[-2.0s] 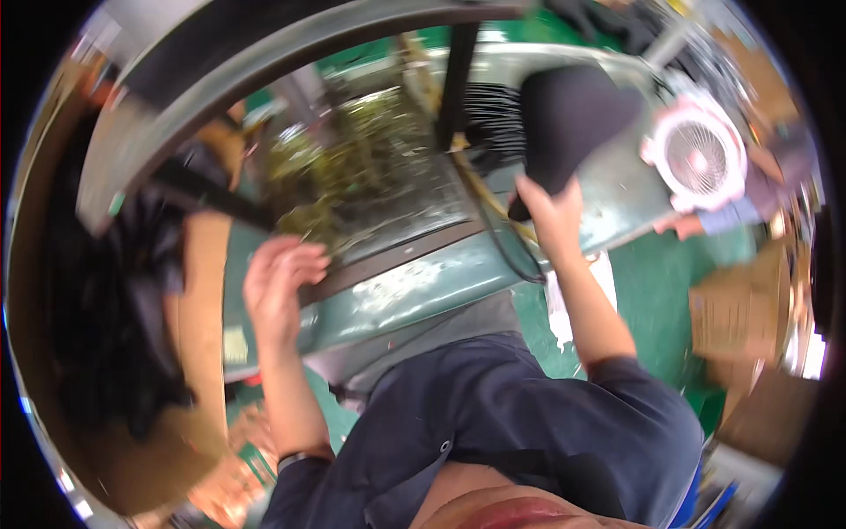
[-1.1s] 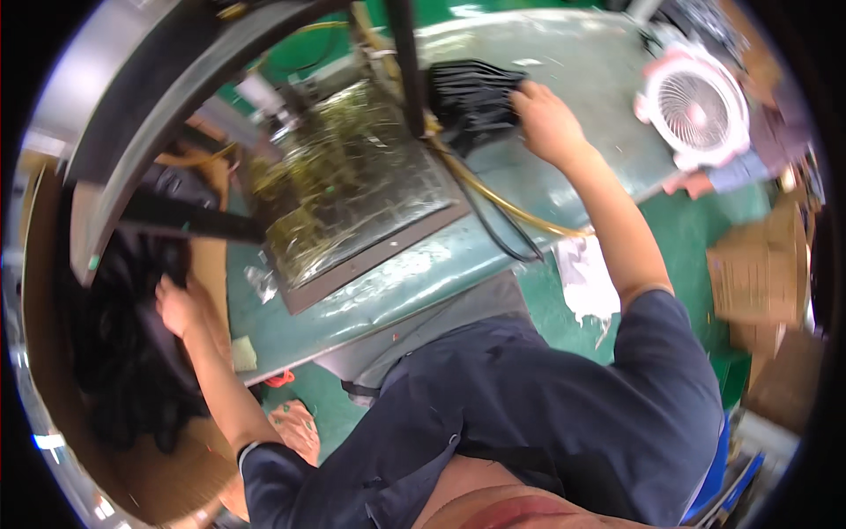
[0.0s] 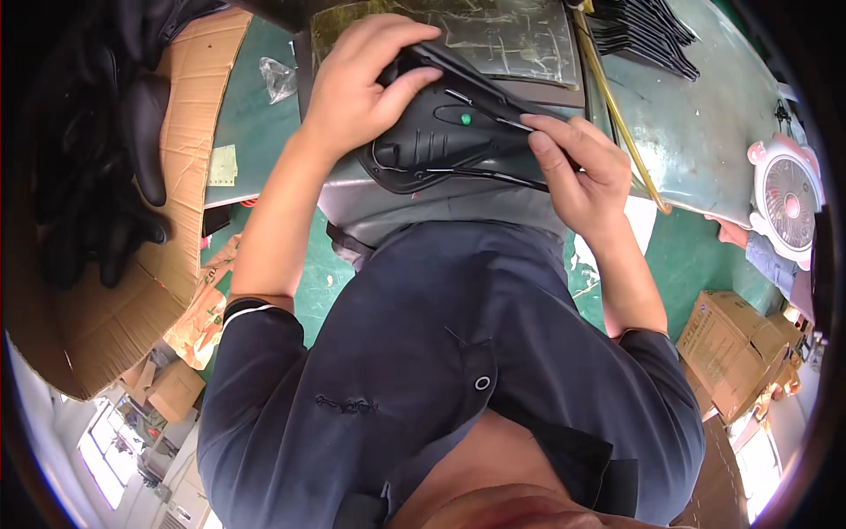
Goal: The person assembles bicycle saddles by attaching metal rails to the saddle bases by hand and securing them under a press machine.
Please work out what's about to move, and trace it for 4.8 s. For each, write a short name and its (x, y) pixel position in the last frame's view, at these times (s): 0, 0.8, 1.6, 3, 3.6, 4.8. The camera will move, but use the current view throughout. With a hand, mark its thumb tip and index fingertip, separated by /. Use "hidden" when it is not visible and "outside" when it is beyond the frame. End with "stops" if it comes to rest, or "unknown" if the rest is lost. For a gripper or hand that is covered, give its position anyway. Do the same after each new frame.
black bicycle saddle: (443, 126) (459, 106) (451, 100) (437, 9) outside hidden
black metal saddle rail: (496, 143) (491, 114) (481, 113) outside outside hidden
left hand: (429, 65)/(425, 26) (354, 41)/(378, 27) (352, 37)/(376, 26) (420, 41)/(391, 27) outside (167, 119)/(128, 133)
right hand: (525, 135)/(522, 117) (493, 105)/(495, 93) (493, 101)/(497, 91) (454, 47)/outside outside (680, 87)/(675, 52)

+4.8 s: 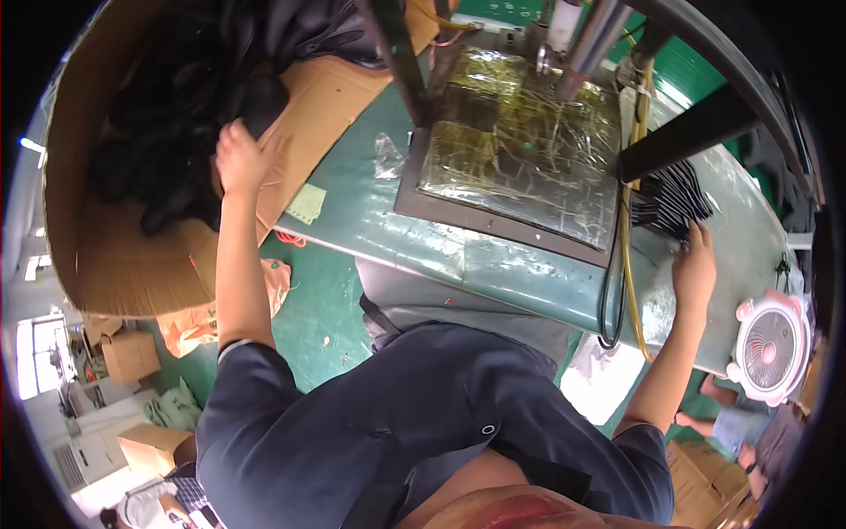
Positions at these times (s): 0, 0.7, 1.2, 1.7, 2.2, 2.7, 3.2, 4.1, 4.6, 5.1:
black bicycle saddle: (254, 112) (251, 122) (465, 212) (510, 231) (502, 233) (510, 234) (504, 227) (536, 148) (536, 156) (669, 261)
black metal saddle rail: hidden (678, 222) (684, 232) (536, 261) (514, 243) (524, 251) (511, 237) (527, 123) (535, 146) hidden
left hand: (273, 130)/(236, 117) (250, 149)/(217, 143) (495, 244)/(514, 239) (490, 186)/(481, 151) (437, 151)/(458, 151) (442, 154)/(462, 156) (453, 153)/(471, 153) (514, 127)/(504, 123) (504, 148)/(498, 123) (344, 143)/(346, 126)
right hand: (686, 253)/(691, 221) (697, 258)/(708, 231) (651, 267)/(677, 237) (558, 258)/(561, 241) (525, 235)/(526, 222) (534, 248)/(537, 235) (512, 224)/(515, 216) (535, 142)/(564, 105) (567, 166)/(579, 134) (582, 250)/(610, 234)

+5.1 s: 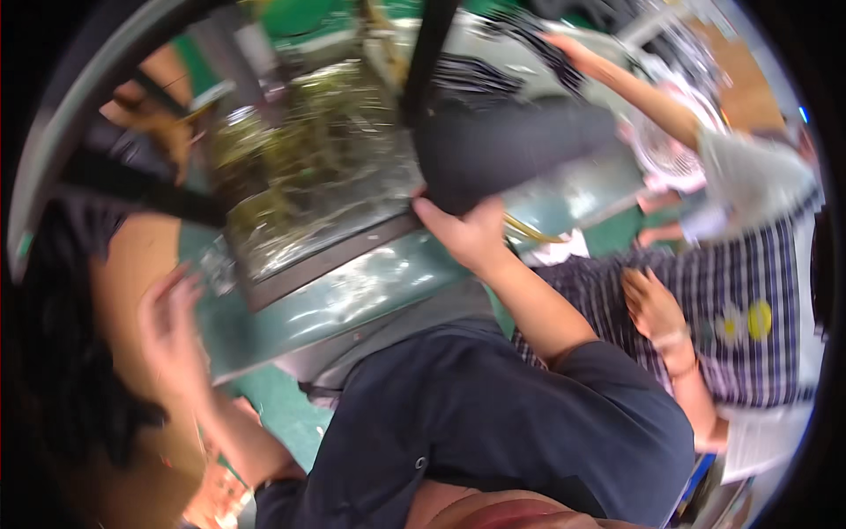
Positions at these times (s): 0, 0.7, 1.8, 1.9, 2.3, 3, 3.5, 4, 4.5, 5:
black bicycle saddle: (496, 148) (509, 83) hidden hidden hidden hidden hidden hidden hidden hidden
black bicycle saddle: hidden (125, 421) (189, 282) (187, 283) (193, 284) (188, 287) (190, 286) (195, 273) (286, 260) (334, 248)
bundle of black metal rails: (539, 46) hidden (460, 65) (461, 61) (504, 40) (486, 74) (467, 84) stops
left hand: (178, 288)/(170, 272) (155, 403)/(144, 401) (227, 308)/(198, 261) (225, 306)/(194, 260) (227, 306)/(201, 259) (221, 312)/(197, 263) (225, 305)/(197, 261) (238, 272)/(194, 243) (342, 244)/(306, 213) (308, 240)/(277, 216)
right hand: (417, 206)/(430, 172) (484, 150)/(490, 136) (440, 37)/(464, 46) (439, 35)/(461, 39) (478, 28)/(498, 34) (466, 67)/(476, 64) (447, 77)/(447, 57) (444, 71)/(449, 42) (529, 104)/(510, 69) (521, 98)/(500, 67)

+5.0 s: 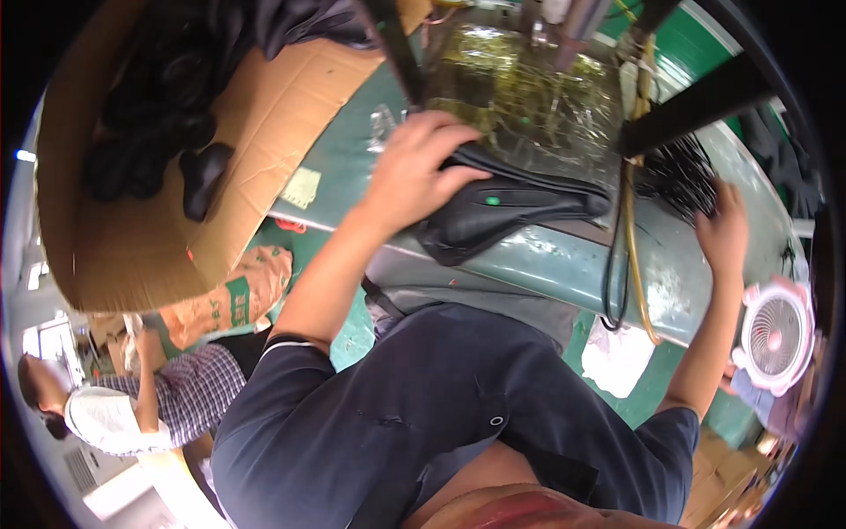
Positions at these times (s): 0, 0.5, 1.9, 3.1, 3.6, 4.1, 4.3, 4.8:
black bicycle saddle: (496, 201) (509, 204) (518, 138) (723, 256) hidden hidden hidden hidden
black metal saddle rail: (701, 196) (537, 238) (522, 125) hidden hidden hidden hidden hidden
black bicycle saddle: (202, 176) (202, 176) (202, 176) (202, 176) (205, 166) (236, 148) (422, 189) (485, 227)
left hand: (478, 176)/(469, 136) (470, 156)/(458, 130) (504, 153)/(488, 137) (364, 153)/(371, 137) (201, 184)/(186, 162) (191, 187)/(195, 178) (355, 191)/(351, 166) (466, 185)/(464, 141)
right hand: (710, 213)/(714, 175) (560, 238)/(558, 219) (532, 160)/(549, 126) (663, 241)/(673, 235) (696, 220)/(702, 186) (688, 222)/(700, 199) (697, 230)/(708, 197) (689, 269)/(711, 224)

